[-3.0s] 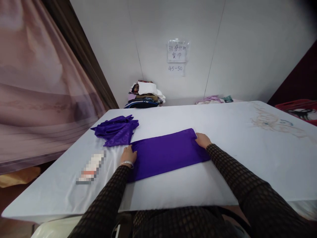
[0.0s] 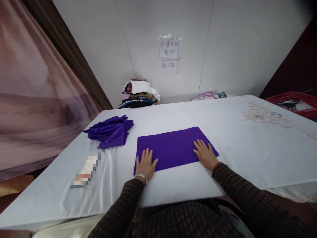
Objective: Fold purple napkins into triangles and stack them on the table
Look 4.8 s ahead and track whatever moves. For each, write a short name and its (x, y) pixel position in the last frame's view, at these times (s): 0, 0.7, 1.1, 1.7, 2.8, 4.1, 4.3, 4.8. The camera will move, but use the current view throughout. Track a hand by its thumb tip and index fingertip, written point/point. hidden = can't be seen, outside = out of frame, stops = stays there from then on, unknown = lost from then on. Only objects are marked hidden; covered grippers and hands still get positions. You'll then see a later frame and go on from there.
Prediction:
purple cloth napkin: (172, 149) (174, 148) (175, 148) (176, 146) (192, 145) (192, 144) (192, 144) (187, 145)
left hand: (156, 159)/(152, 151) (141, 163)/(136, 153) (138, 162)/(133, 154) (149, 149)/(144, 143) (177, 160)/(180, 153) (185, 166)/(187, 162) (185, 166)/(186, 162) (167, 157)/(170, 156)
right hand: (194, 150)/(193, 143) (171, 171)/(166, 159) (148, 177)/(145, 161) (151, 163)/(147, 152) (208, 149)/(208, 147) (216, 150)/(214, 145) (216, 150)/(213, 145) (210, 158)/(205, 151)

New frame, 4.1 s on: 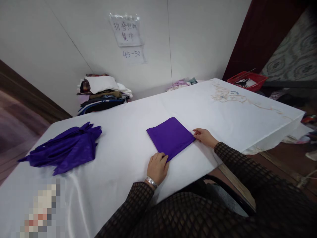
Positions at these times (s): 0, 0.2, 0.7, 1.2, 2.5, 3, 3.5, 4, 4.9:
purple cloth napkin: (171, 138) (171, 137) (166, 139) (164, 143) stops
left hand: (168, 162)/(169, 157) (167, 162)/(168, 157) (147, 158)/(151, 156) (157, 157)/(153, 148) (157, 159)/(152, 147) (144, 158)/(150, 147) (149, 166)/(154, 158) (152, 166)/(155, 162) (150, 165)/(154, 162)
right hand: (194, 137)/(191, 132) (193, 137)/(191, 133) (189, 146)/(184, 141) (157, 148)/(152, 141) (176, 127)/(174, 125) (182, 138)/(180, 130) (183, 143)/(180, 135) (152, 154)/(147, 146) (139, 144)/(138, 137)

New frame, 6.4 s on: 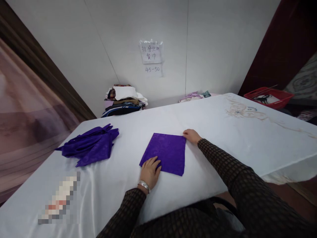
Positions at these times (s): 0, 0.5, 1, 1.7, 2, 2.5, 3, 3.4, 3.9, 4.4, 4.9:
left hand: (160, 166)/(161, 160) (174, 172)/(173, 161) (170, 165)/(165, 154) (157, 164)/(148, 156) (157, 164)/(148, 156) (155, 161)/(146, 153) (165, 139)/(162, 134) (165, 139)/(162, 134) (165, 166)/(164, 154) (168, 170)/(170, 168) (167, 164)/(169, 163)
right hand: (184, 134)/(183, 134) (174, 147)/(174, 139) (171, 147)/(171, 138) (148, 150)/(149, 142) (153, 144)/(155, 137) (161, 145)/(162, 135) (168, 145)/(169, 137) (183, 145)/(181, 137) (186, 156)/(181, 146) (192, 165)/(182, 157) (187, 165)/(178, 153)

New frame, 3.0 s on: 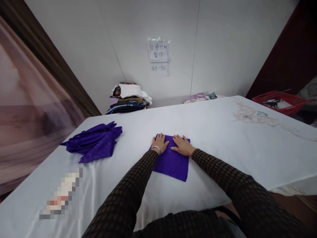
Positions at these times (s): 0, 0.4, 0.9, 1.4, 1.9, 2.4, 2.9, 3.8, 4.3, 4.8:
left hand: (169, 141)/(165, 135) (168, 141)/(165, 135) (167, 169)/(166, 156) (171, 173)/(172, 170) (169, 166)/(171, 166) (168, 177)/(166, 167) (165, 170)/(163, 160) (152, 165)/(149, 156) (149, 164)/(149, 158) (148, 164)/(148, 159)
right hand: (171, 147)/(172, 138) (186, 148)/(185, 139) (190, 160)/(185, 148) (196, 170)/(185, 161) (190, 169)/(182, 156) (182, 168)/(183, 169) (180, 162)/(183, 162) (174, 145)/(175, 147) (173, 145)/(174, 139) (172, 145)/(172, 139)

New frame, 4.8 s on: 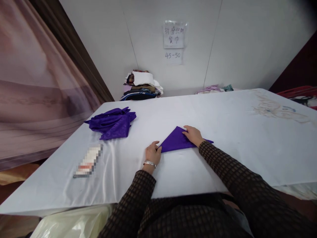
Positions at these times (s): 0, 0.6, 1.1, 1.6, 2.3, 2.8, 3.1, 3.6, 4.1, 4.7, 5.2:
left hand: (160, 147)/(160, 143) (160, 153)/(158, 149) (156, 151)/(157, 154) (155, 153)/(156, 156) (183, 145)/(178, 136) unknown
right hand: (183, 132)/(183, 127) (184, 132)/(184, 128) (183, 132)/(183, 128) (183, 132)/(183, 127) (183, 132)/(184, 126) (189, 151)/(188, 138) (200, 150)/(198, 137) (199, 149)/(197, 136) (177, 140)/(177, 132) (180, 142)/(178, 133) (181, 143)/(178, 133)

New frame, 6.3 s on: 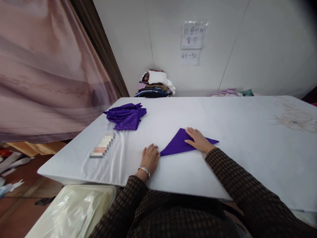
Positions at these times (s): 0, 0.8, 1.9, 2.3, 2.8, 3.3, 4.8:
purple cloth napkin: (182, 143) (180, 143) (184, 158) (179, 147) (180, 148) (184, 146) (185, 144)
left hand: (157, 154)/(159, 156) (157, 154)/(158, 154) (160, 148)/(159, 145) (156, 139)/(155, 138) (163, 140)/(160, 134) (159, 139)/(160, 135) (159, 137)/(157, 134)
right hand: (186, 140)/(184, 130) (192, 136)/(187, 130) (204, 150)/(201, 142) (196, 137)/(193, 131) (171, 138)/(170, 130) (194, 136)/(193, 130) (184, 169)/(184, 163)

